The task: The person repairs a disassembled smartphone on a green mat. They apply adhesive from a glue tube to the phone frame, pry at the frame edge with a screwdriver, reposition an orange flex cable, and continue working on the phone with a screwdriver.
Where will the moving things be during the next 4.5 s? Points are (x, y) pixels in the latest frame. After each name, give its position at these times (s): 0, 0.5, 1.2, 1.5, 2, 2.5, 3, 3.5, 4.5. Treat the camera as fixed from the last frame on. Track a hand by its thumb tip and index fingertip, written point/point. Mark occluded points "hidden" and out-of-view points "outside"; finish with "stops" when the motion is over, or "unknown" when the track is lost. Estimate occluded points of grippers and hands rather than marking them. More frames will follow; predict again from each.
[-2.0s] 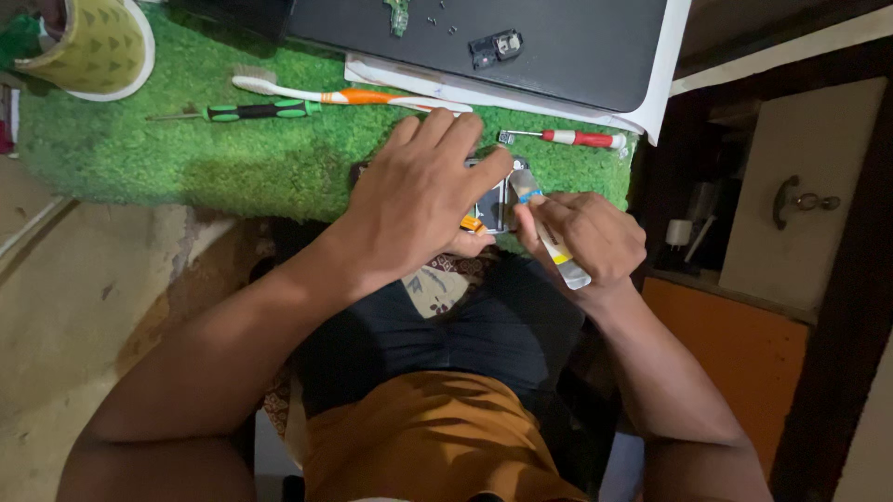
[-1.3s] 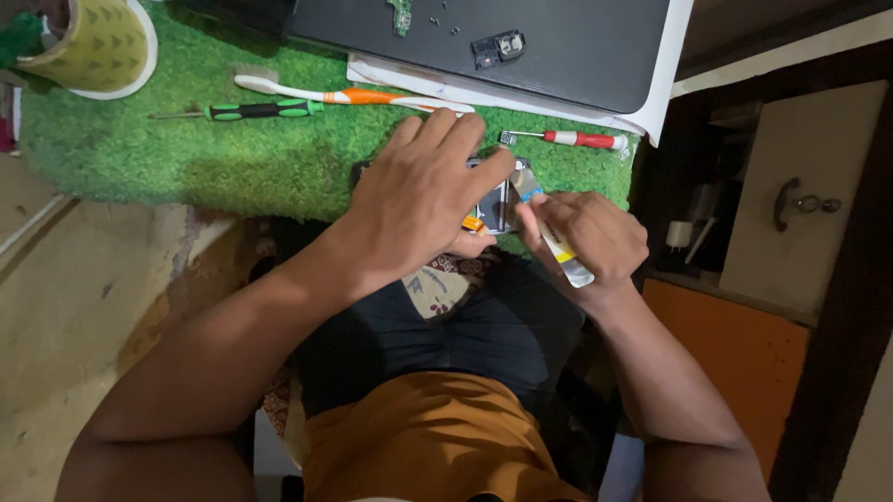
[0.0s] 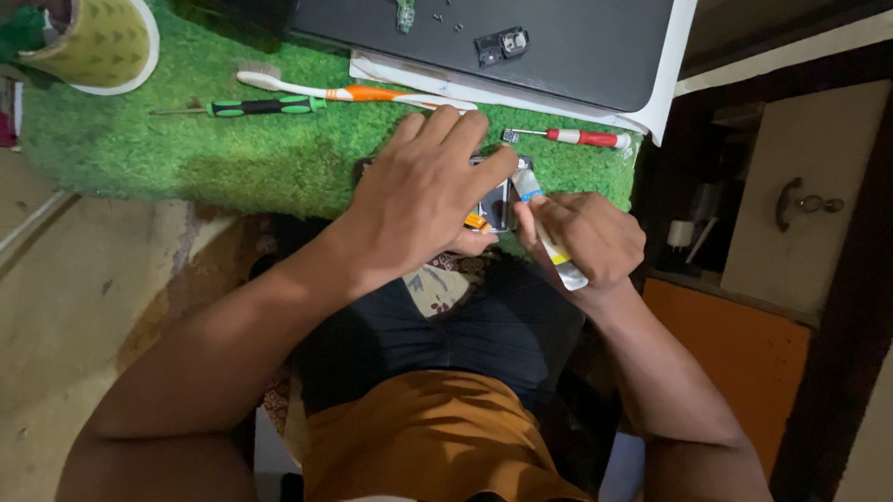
flat metal pry tool with white label: (548, 233) (549, 232) (548, 229) (547, 229) (546, 228) (612, 197) (589, 205) stops
right hand: (518, 201)/(541, 208) (517, 201)/(540, 205) (518, 201)/(540, 202) (519, 197)/(541, 204) (517, 196)/(540, 203) (584, 175)/(595, 165) (552, 198)/(563, 179) stops

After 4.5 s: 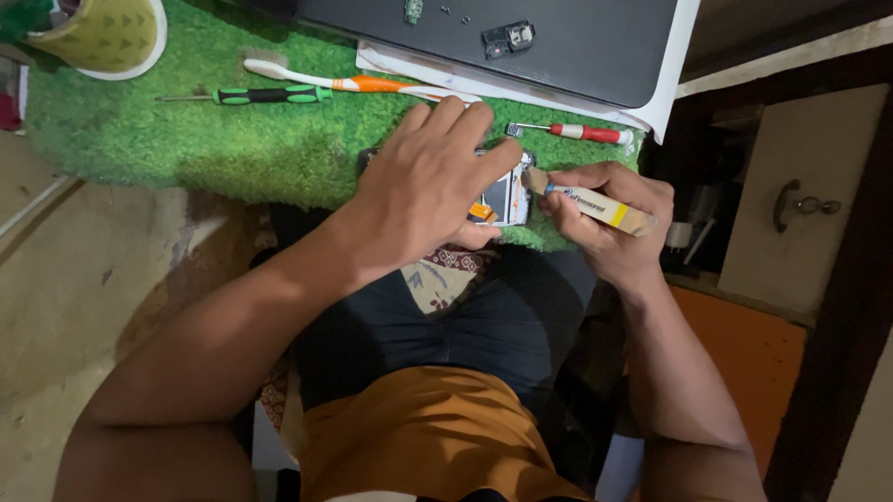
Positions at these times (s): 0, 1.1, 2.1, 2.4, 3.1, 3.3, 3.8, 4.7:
flat metal pry tool with white label: (592, 202) (606, 172) (592, 164) stops
left hand: (487, 241)/(507, 149) (471, 248)/(516, 162) stops
right hand: (553, 193)/(560, 179) (574, 174)/(570, 165) (565, 168)/(588, 149) (564, 169)/(587, 148) (562, 170)/(587, 151) stops

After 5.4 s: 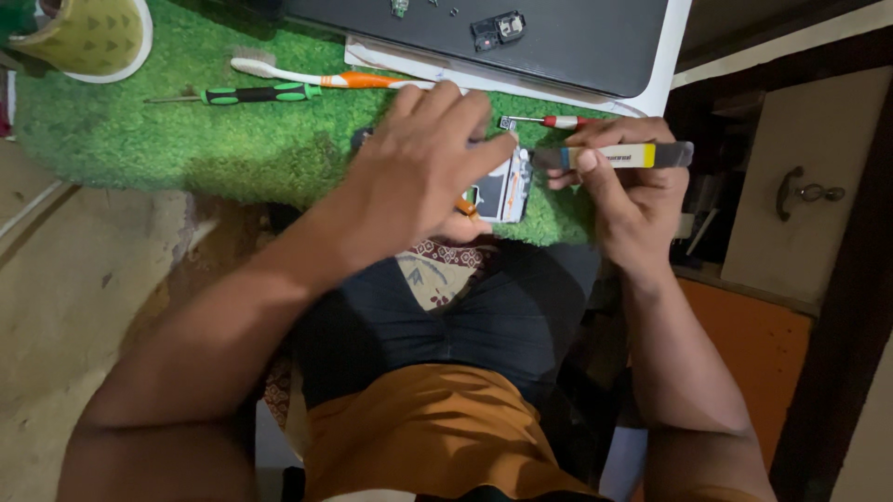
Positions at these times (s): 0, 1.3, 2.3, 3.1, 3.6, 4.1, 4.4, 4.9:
flat metal pry tool with white label: (615, 156) (581, 212) (583, 212) (582, 210) (584, 209) (585, 218) stops
left hand: (479, 236)/(510, 139) (489, 229)/(493, 137) stops
right hand: (586, 155)/(599, 139) (537, 216)/(550, 200) (538, 215)/(547, 197) (536, 212)/(546, 196) (538, 212)/(549, 196) (537, 224)/(547, 211) stops

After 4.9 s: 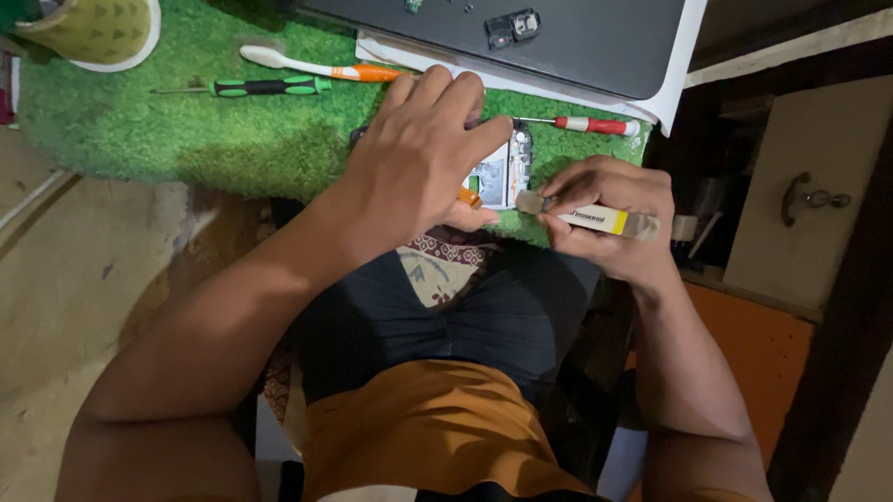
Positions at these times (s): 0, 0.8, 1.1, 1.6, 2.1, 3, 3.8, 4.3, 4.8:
flat metal pry tool with white label: (589, 216) (589, 189) (572, 167) (573, 160) (579, 172) stops
right hand: (541, 218)/(554, 210) (554, 204)/(566, 170) (545, 199)/(550, 176) (541, 194)/(554, 157) (545, 196)/(560, 175) stops

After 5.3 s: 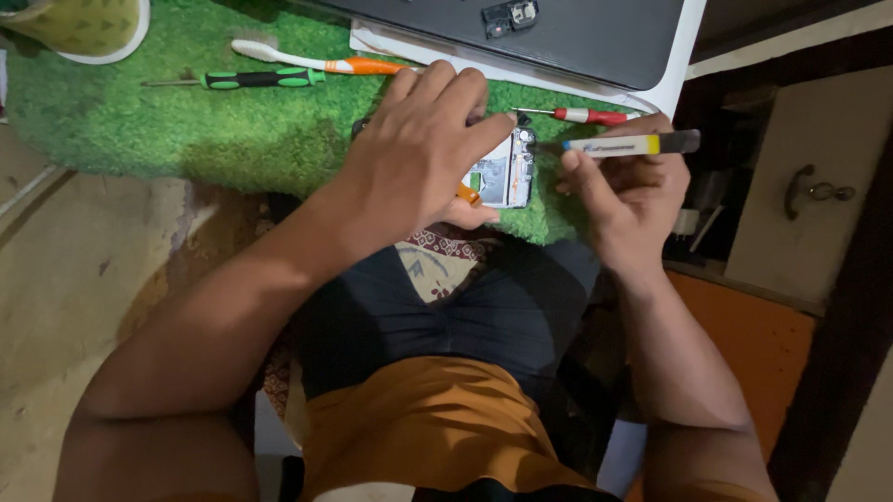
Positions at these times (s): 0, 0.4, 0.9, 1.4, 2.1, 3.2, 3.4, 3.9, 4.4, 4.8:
flat metal pry tool with white label: (617, 146) (627, 139) (670, 119) (655, 141) (642, 147) (633, 174) (611, 181) (581, 188) (582, 179) (581, 178)
disassembled smartphone frame: (493, 169) (490, 165) (490, 168) (490, 168) (490, 168) (490, 168) (490, 168) (489, 185) stops
orange flex cable: (467, 195) (464, 185) (457, 172) (465, 178) (473, 187) hidden hidden hidden hidden (483, 172)
left hand: (483, 222)/(502, 124) (488, 230)/(504, 110) (454, 204)/(448, 155) (451, 160)/(435, 171) (460, 184)/(441, 193) (479, 175)/(469, 168) (463, 181)/(478, 172) (487, 190)/(490, 181) (480, 196)/(477, 188) (482, 192)/(481, 186)
right hand: (574, 151)/(600, 149) (581, 142)/(609, 140) (626, 135)/(629, 118) (606, 145)/(611, 133) (596, 155)/(601, 139) (585, 173)/(594, 162) (568, 183)/(587, 163) (541, 204)/(550, 173) (547, 195)/(547, 170) (551, 196)/(549, 172)

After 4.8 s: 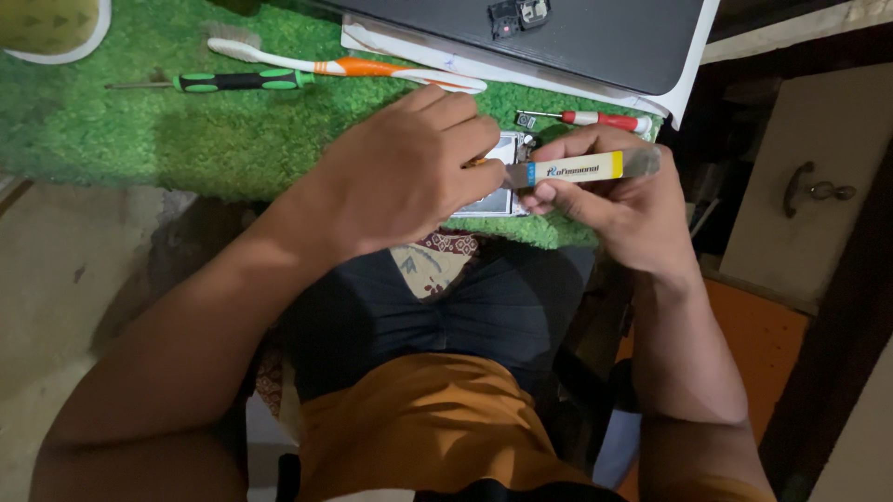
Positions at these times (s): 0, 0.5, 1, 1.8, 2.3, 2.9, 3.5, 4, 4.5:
flat metal pry tool with white label: (578, 169) (578, 160) (577, 165) (585, 166) (580, 165) (580, 165) (583, 162) (598, 160) (611, 171)
orange flex cable: (477, 163) hidden hidden hidden hidden hidden hidden (497, 166) (498, 145)
left hand: (477, 184)/(476, 177) (482, 184)/(474, 175) (484, 181)/(483, 175) (489, 177)/(479, 177) (486, 183)/(483, 172) (481, 180)/(479, 174) (486, 175)/(483, 170) (488, 164)/(473, 158) (497, 157)/(478, 142)
right hand: (546, 187)/(545, 162) (546, 176)/(544, 158) (543, 182)/(543, 161) (546, 176)/(551, 157) (541, 177)/(548, 163) (542, 177)/(547, 157) (542, 172)/(546, 156) (559, 160)/(570, 146) (567, 163)/(577, 153)

